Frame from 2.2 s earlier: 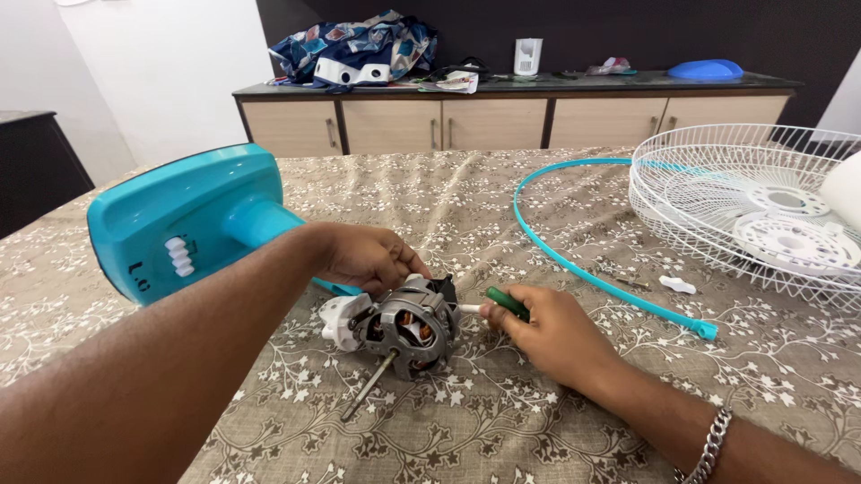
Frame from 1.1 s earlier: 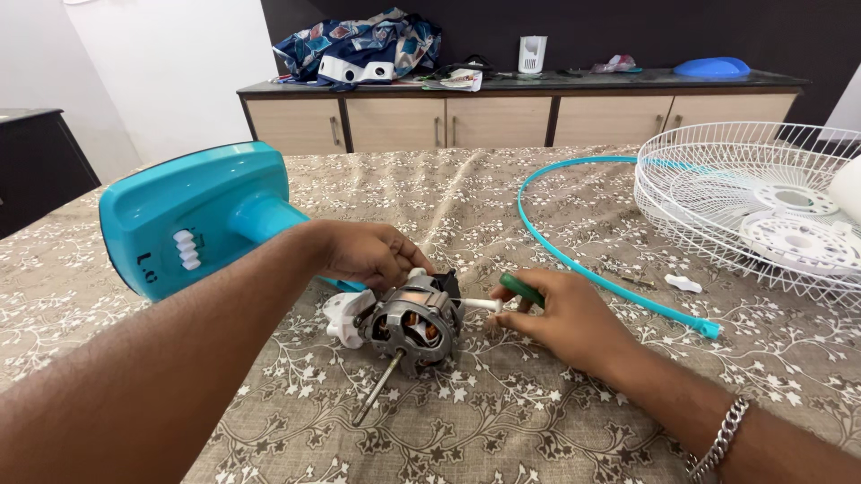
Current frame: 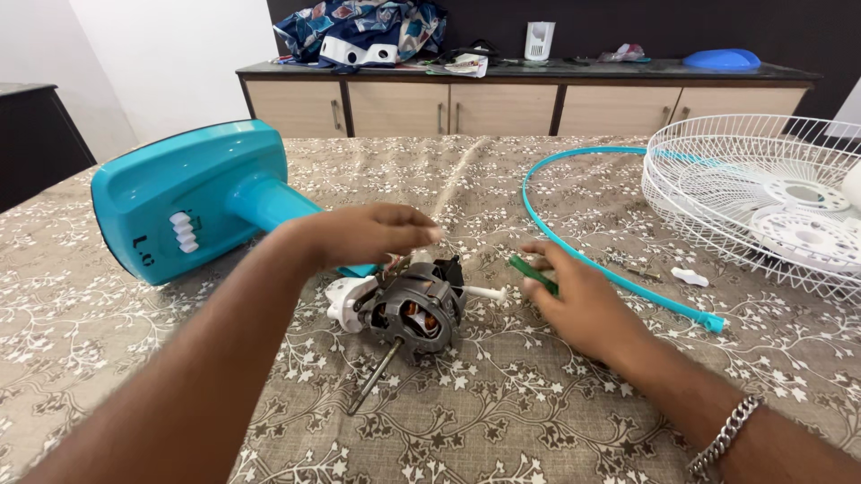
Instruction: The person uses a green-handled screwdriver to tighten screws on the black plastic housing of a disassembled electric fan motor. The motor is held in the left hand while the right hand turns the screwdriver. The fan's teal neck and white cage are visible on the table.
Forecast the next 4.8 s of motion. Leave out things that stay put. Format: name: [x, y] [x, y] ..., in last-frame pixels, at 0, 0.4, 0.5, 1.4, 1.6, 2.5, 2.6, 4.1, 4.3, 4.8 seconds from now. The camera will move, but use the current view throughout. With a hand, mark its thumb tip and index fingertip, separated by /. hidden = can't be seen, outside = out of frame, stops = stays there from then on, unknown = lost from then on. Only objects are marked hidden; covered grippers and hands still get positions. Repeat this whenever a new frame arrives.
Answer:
white plastic oscillation knob: [487, 293] [486, 298] [490, 305] [471, 294] [475, 299] [476, 300] [475, 299] [466, 296] [476, 302] [474, 303]
left hand: [439, 248]/[432, 231] [454, 313]/[468, 257] [448, 314]/[469, 250] [434, 300]/[447, 257] stops
right hand: [525, 283]/[523, 256] [496, 329]/[500, 289] [497, 325]/[494, 297] [493, 310]/[509, 322] [461, 327]/[486, 290] [472, 319]/[484, 287] [471, 318]/[497, 304] [482, 310]/[501, 326] [465, 313]/[488, 286] [470, 323]/[477, 297]

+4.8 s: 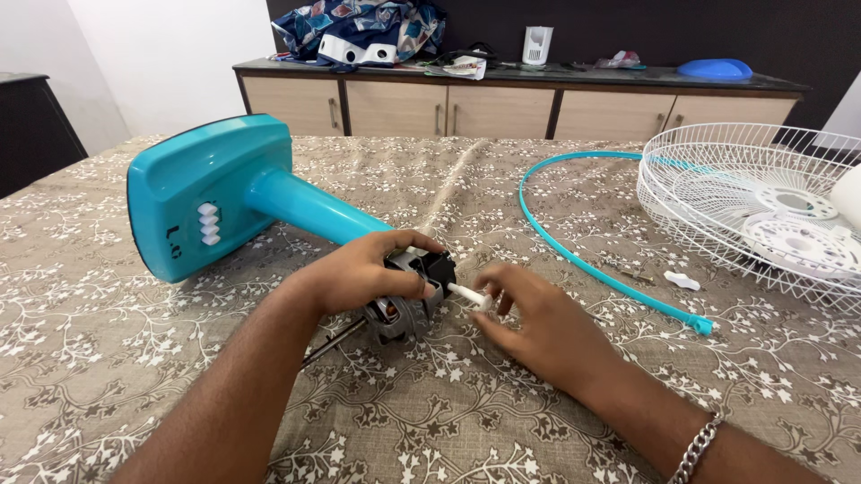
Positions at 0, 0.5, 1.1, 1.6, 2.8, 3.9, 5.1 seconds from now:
teal table fan body with exposed motor: [401, 311] [402, 308] [403, 308] [404, 308] [394, 295] stops
green-handled screwdriver: hidden [546, 286] [546, 286] [546, 286] [497, 237] [504, 272] [471, 274]
white plastic oscillation knob: [472, 296] [455, 320] [538, 267] [634, 279] stops
left hand: [426, 295]/[442, 253] [426, 290]/[444, 252] [424, 292]/[440, 250] [424, 291]/[440, 252] [410, 284]/[430, 239] [431, 254]/[441, 244] [431, 251]/[440, 238]
right hand: [468, 317]/[475, 291] [461, 338]/[475, 286] [543, 283]/[546, 274] [630, 273]/[645, 271] [485, 236]/[495, 238] [512, 261]/[488, 274] [484, 270]/[448, 274]

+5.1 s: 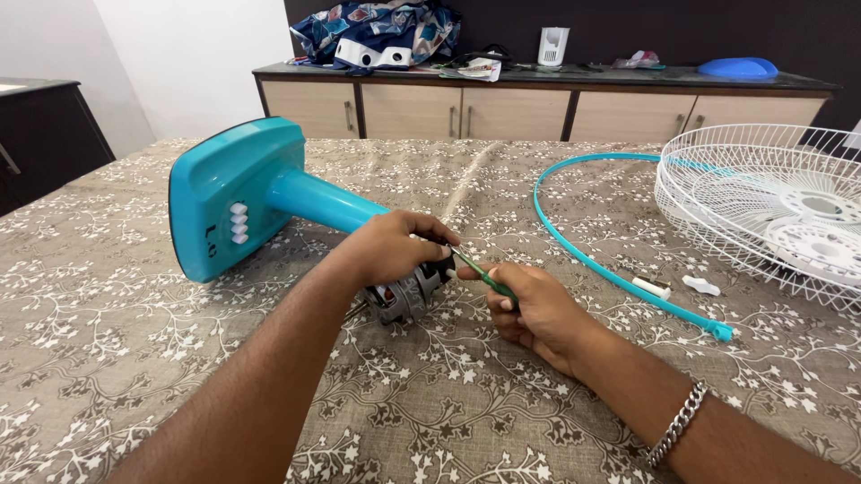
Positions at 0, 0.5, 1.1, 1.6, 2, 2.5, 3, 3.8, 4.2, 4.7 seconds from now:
green-handled screwdriver: [484, 276] [471, 257] [491, 262] [497, 268] [490, 293] [479, 309] [478, 315] [476, 318] [468, 300] [459, 295]
right hand: [496, 272]/[461, 276] [475, 260]/[460, 271] [476, 261]/[491, 256] [477, 270]/[497, 247] [492, 285]/[477, 308] [485, 302]/[473, 322] [482, 302]/[465, 321] [472, 305]/[459, 321] [470, 311]/[459, 316] [469, 309]/[464, 324]

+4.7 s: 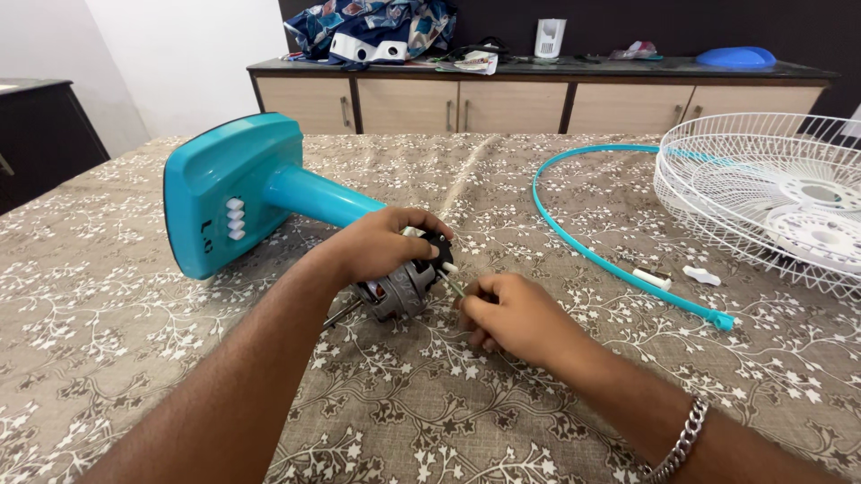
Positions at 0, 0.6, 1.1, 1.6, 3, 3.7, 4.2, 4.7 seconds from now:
green-handled screwdriver: [457, 290] [461, 303] [455, 292] [482, 307] [474, 288] [475, 302] stops
right hand: [468, 304]/[463, 319] [460, 305]/[452, 321] [466, 296]/[459, 317] [464, 292]/[469, 283] [468, 295]/[466, 278] [474, 290]/[457, 310] stops

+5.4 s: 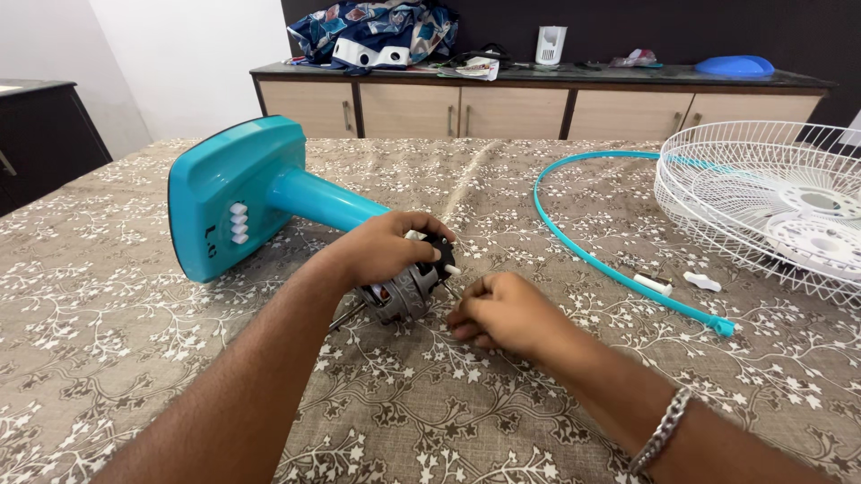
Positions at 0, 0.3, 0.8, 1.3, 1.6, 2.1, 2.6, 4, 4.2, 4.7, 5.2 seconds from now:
teal table fan body with exposed motor: [404, 288] [405, 288] [405, 286] [405, 288] [404, 288] [404, 287] [405, 283] [398, 261] [403, 268] [400, 270] [383, 242]
green-handled screwdriver: [457, 298] [460, 292] [461, 292] [484, 319] [464, 304] [524, 330] [495, 312] [491, 284] [491, 284] [497, 282] [501, 256]
left hand: [437, 257]/[452, 241] [437, 257]/[452, 241] [434, 257]/[448, 241] [433, 258]/[447, 243] [435, 258]/[448, 243] [434, 256]/[448, 240] [434, 255]/[435, 237] [411, 300]/[391, 228] [417, 311]/[399, 231] [419, 330]/[402, 225] [414, 287]/[365, 199]
right hand: [465, 303]/[457, 308] [464, 299]/[463, 299] [462, 301]/[475, 287] [463, 298]/[475, 275] [463, 308]/[471, 282] [484, 285]/[466, 291] [492, 292]/[463, 297] [467, 283]/[479, 281] [480, 276]/[481, 283] [474, 276]/[490, 279] [494, 261]/[483, 253]

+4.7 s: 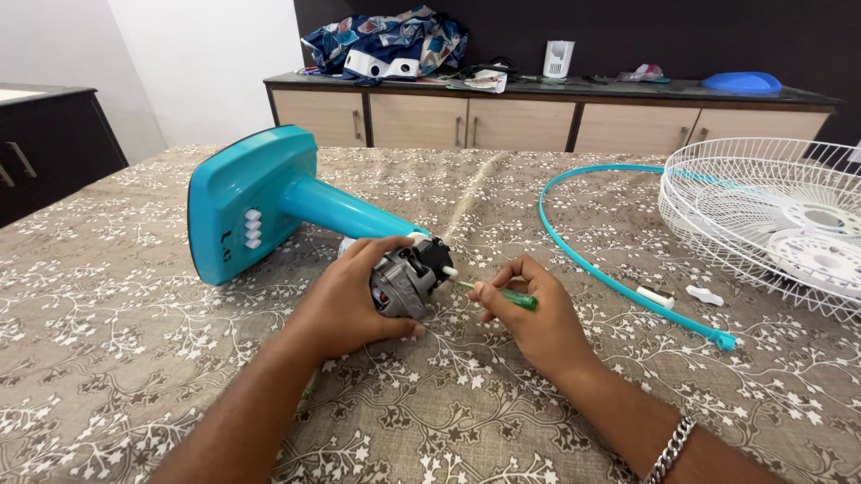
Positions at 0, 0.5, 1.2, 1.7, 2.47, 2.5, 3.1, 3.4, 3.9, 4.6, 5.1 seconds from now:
teal table fan body with exposed motor: [406, 280] [391, 252] [409, 269] [409, 270] [407, 272] [407, 273] [409, 278] [430, 290] [403, 268] [408, 274] [407, 276]
green-handled screwdriver: [502, 293] [505, 267] [496, 279] [495, 281] [482, 296] [481, 296] [482, 297] [485, 289] [479, 304] stops
left hand: [424, 338]/[409, 236] [421, 296]/[374, 210] [437, 320]/[395, 228] [435, 322]/[397, 226] [424, 321]/[402, 232] [424, 321]/[402, 232] [424, 325]/[407, 239] [436, 336]/[431, 249] [426, 317]/[392, 224] [425, 324]/[402, 231] [424, 322]/[401, 233]
right hand: [479, 287]/[494, 290] [499, 273]/[488, 264] [493, 275]/[501, 284] [492, 276]/[497, 286] [487, 288]/[462, 297] [486, 290]/[462, 298] [474, 305]/[474, 293] [474, 305]/[482, 305] [480, 291]/[449, 302] [495, 290]/[459, 300] [477, 295]/[456, 298]

